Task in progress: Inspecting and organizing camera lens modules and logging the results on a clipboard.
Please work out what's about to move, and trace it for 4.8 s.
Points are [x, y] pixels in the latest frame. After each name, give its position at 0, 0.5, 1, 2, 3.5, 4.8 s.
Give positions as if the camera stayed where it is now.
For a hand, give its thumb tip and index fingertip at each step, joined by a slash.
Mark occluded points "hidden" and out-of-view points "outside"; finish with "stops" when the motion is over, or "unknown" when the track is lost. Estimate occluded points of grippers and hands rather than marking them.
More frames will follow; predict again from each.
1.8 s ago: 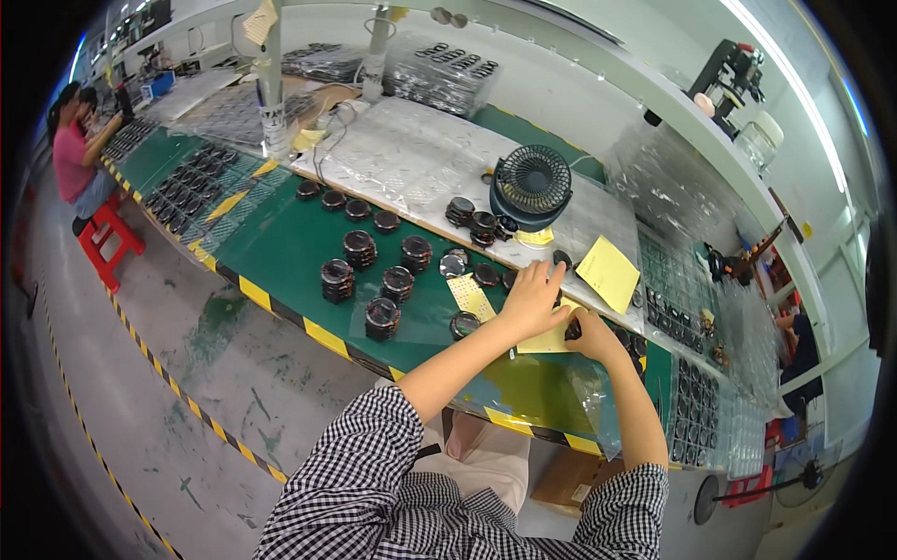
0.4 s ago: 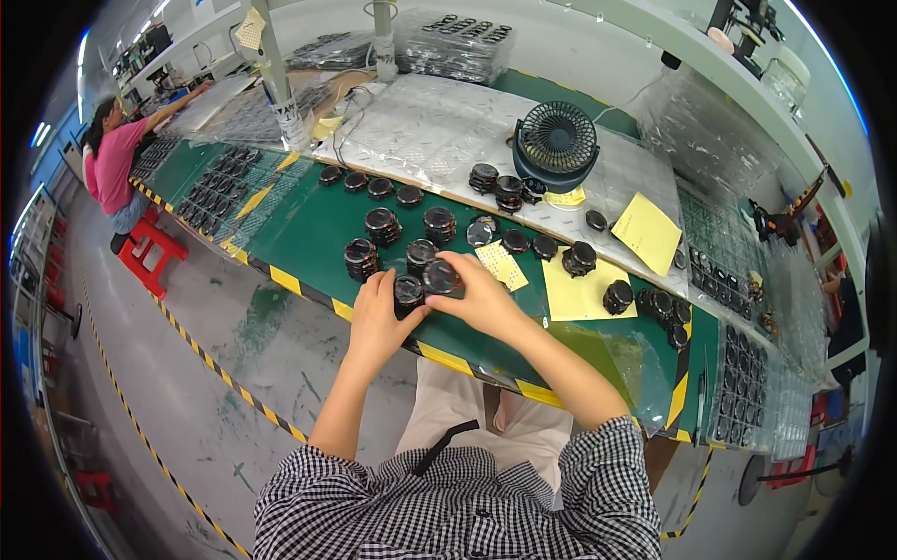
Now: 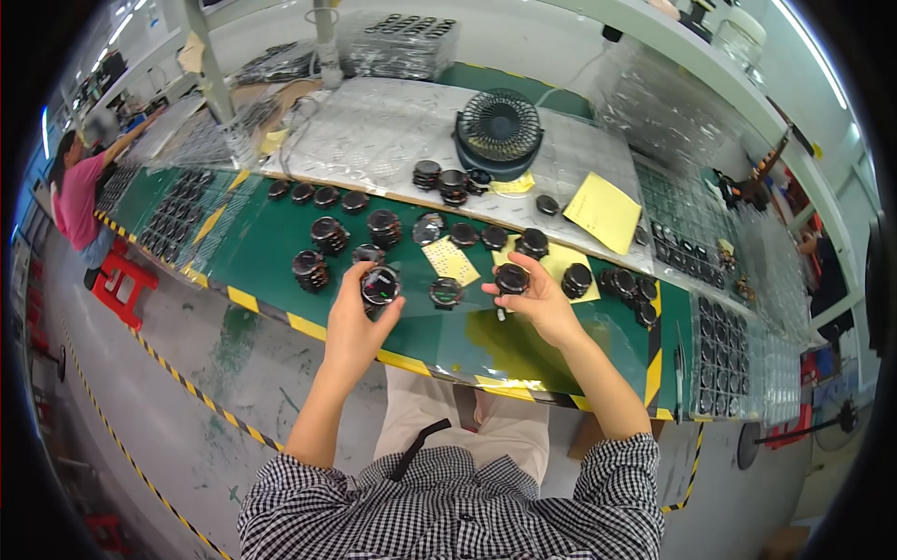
round black smartwatch body: [512, 279] [542, 283] [552, 288] [555, 296] [556, 288] [558, 281]
round black smartwatch body: [380, 286] [515, 251] [515, 273] [520, 283] [518, 272] [521, 266]
left hand: [400, 303]/[373, 267] [532, 263]/[519, 238] [512, 273]/[519, 247] [525, 279]/[530, 268] [517, 281]/[521, 248] [528, 288]/[522, 238]
right hand: [502, 301]/[505, 255] [553, 286]/[544, 258] [567, 284]/[556, 259] [549, 286]/[549, 274] [557, 291]/[559, 257] [551, 288]/[565, 253]

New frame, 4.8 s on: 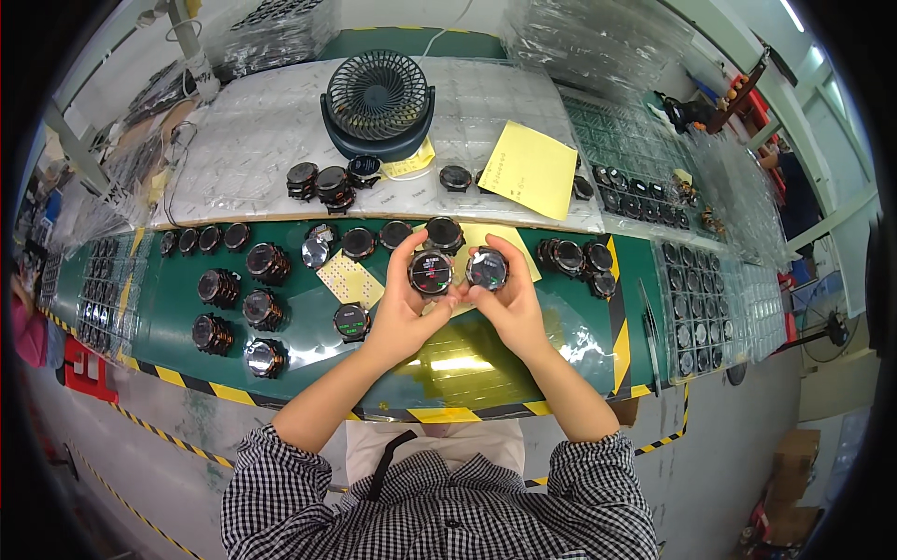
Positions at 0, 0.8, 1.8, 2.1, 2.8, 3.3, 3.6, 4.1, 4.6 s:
round black smartwatch body: [486, 270] [487, 273] [484, 269] [483, 266] [488, 271] [485, 272] [450, 299] [439, 330] hidden
round black smartwatch body: [430, 273] [439, 270] [433, 269] [429, 264] [434, 266] [430, 262] [411, 250] [387, 240] [455, 292]
left hand: [445, 297]/[425, 236] [438, 281]/[444, 256] [436, 282]/[436, 252] [441, 285]/[429, 239] [439, 286]/[435, 242] [433, 280]/[428, 237] [432, 278]/[405, 219] [348, 237]/[416, 216] [420, 276]/[486, 277]
right hand: [475, 289]/[486, 240] [476, 285]/[484, 259] [469, 293]/[490, 240] [467, 293]/[488, 235] [496, 283]/[491, 241] [489, 284]/[488, 242] [444, 326]/[449, 274] [443, 332]/[453, 292] [454, 325]/[475, 273]

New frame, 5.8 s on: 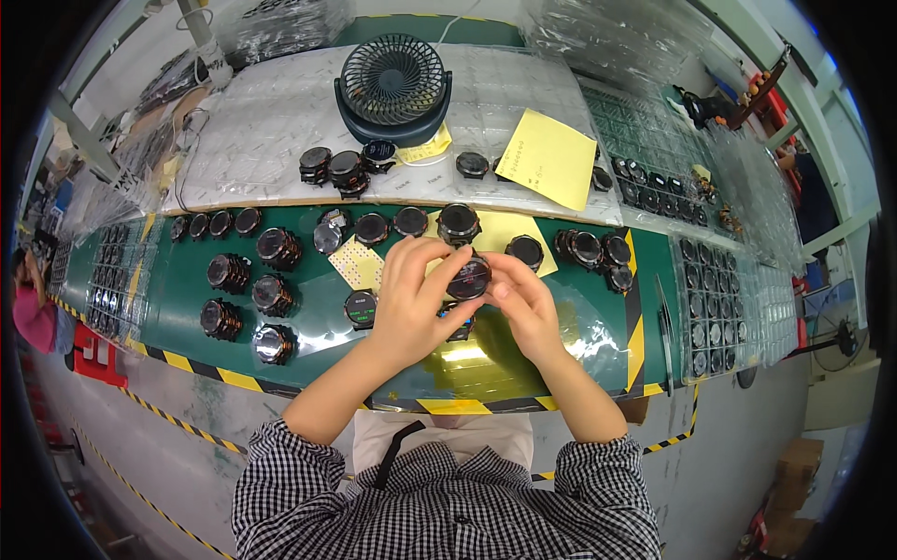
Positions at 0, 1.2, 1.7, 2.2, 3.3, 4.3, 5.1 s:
round black smartwatch body: [468, 277] [446, 253] [408, 237] [398, 235] [470, 280] [558, 305] [557, 306]
left hand: [472, 300]/[466, 249] [446, 278]/[453, 234] [355, 228]/[438, 228] [350, 226]/[426, 223] [470, 303]/[467, 255] [465, 341]/[460, 302] [473, 311]/[469, 291]
right hand: [493, 288]/[481, 255] [494, 299]/[498, 251] [488, 297]/[492, 262] [484, 297]/[485, 272] [492, 284]/[483, 262] [562, 300]/[569, 290] [298, 366]/[288, 322]

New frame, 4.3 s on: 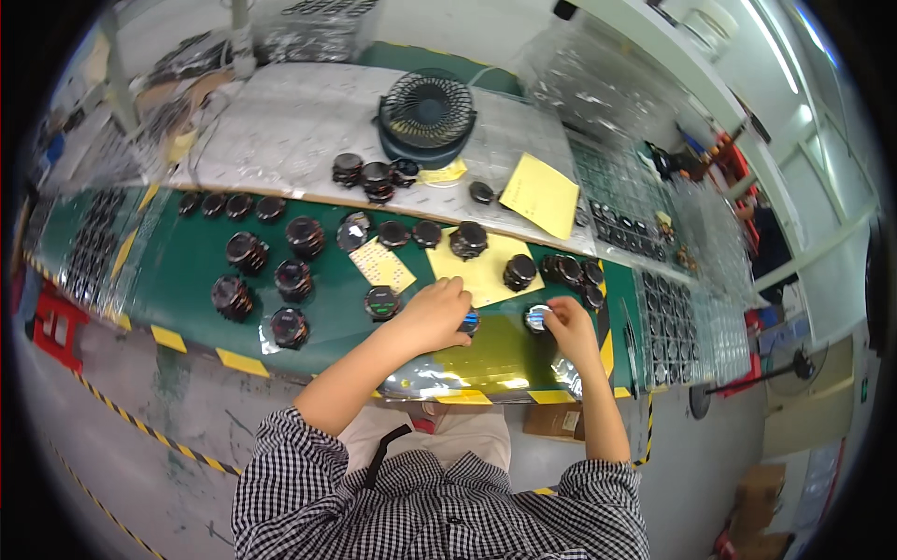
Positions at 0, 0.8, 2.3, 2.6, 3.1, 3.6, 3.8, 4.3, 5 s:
round black smartwatch body: [538, 318] [541, 315] [541, 315] [541, 315] [541, 315] [541, 315] [538, 322] [604, 277] [566, 289]
round black smartwatch body: [287, 326] [287, 326] [494, 333] [502, 321] [489, 280] [482, 295] [479, 291] [474, 282] [522, 342]
round black smartwatch body: hidden [290, 337] [484, 342] [492, 339] stops
left hand: [462, 342]/[460, 306] [468, 317]/[465, 300] [461, 339]/[466, 301] [458, 340]/[463, 301] [480, 340]/[459, 302] [479, 293]/[472, 287] [477, 287]/[473, 280] [472, 277]/[480, 262] [515, 361]/[531, 323]
right hand: [543, 311]/[549, 304] [309, 353]/[305, 308] [488, 359]/[497, 319] [491, 345]/[502, 301] [471, 304]/[485, 256] [525, 324]/[551, 296] [531, 326]/[551, 305] [595, 278]/[609, 273] [549, 298]/[569, 268]

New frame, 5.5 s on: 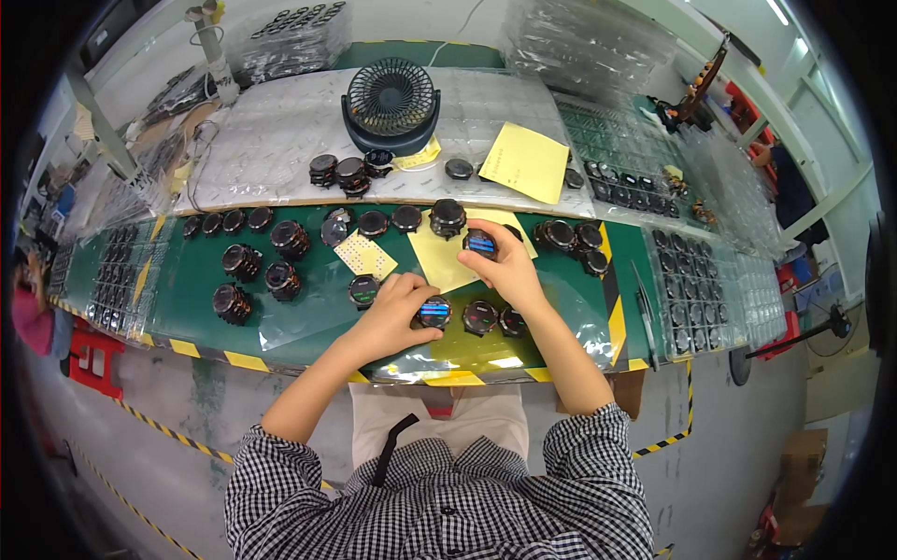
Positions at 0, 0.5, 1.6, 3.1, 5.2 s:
round black smartwatch body: [433, 312] [444, 229] [471, 258] [438, 235] [433, 243]
round black smartwatch body: [481, 244] [495, 240] [477, 255] [480, 251] [475, 262]
left hand: [434, 336]/[434, 290] [451, 263]/[435, 213] [467, 317]/[477, 271] [452, 280]/[439, 229] [436, 265]/[443, 242]
right hand: [462, 258]/[468, 226] [477, 265]/[496, 218] [475, 283]/[481, 233] [471, 273]/[484, 226] [485, 265]/[470, 242]

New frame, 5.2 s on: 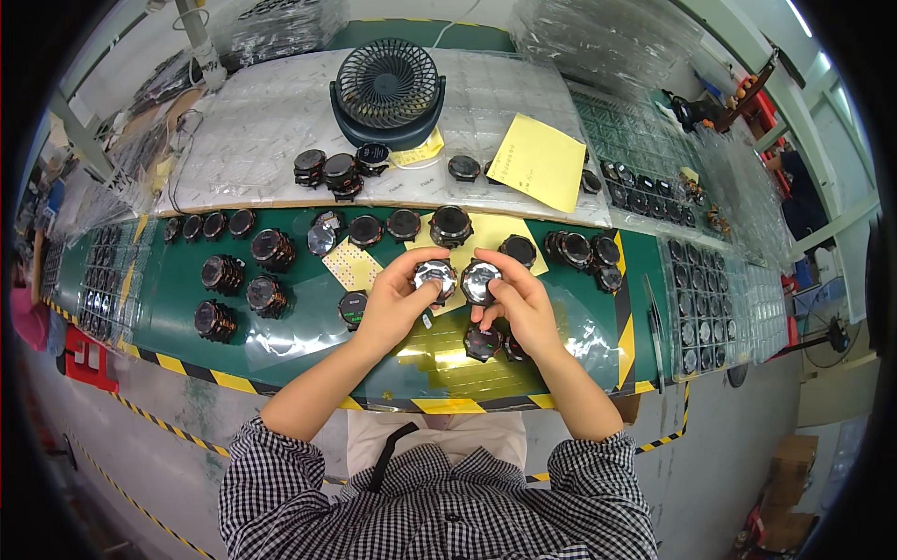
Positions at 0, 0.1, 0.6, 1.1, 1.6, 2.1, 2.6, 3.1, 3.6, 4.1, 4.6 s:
round black smartwatch body: [435, 281] [436, 283] [433, 280] [436, 275] [440, 326] outside [426, 244] [423, 265] stops
round black smartwatch body: [481, 283] [481, 284] [481, 284] [482, 278] [492, 278] [515, 459] [522, 370] [491, 267] [489, 278] [481, 278] [482, 272]
left hand: [436, 281]/[445, 254] [430, 276]/[445, 256] [431, 280]/[444, 255] [439, 277]/[444, 244] [439, 338]/[443, 314] outside [426, 248]/[415, 207] [430, 268]/[435, 239] [417, 258]/[437, 244] [413, 257]/[436, 249] [438, 278]/[436, 250]
right hand: [492, 282]/[476, 254] [493, 281]/[475, 255] [496, 284]/[477, 255] [484, 282]/[480, 245] [482, 288]/[489, 270] [527, 444]/[530, 471] [496, 394]/[523, 376] [505, 259]/[484, 234] [509, 256]/[482, 249] [503, 258]/[473, 250] [503, 262]/[478, 236]

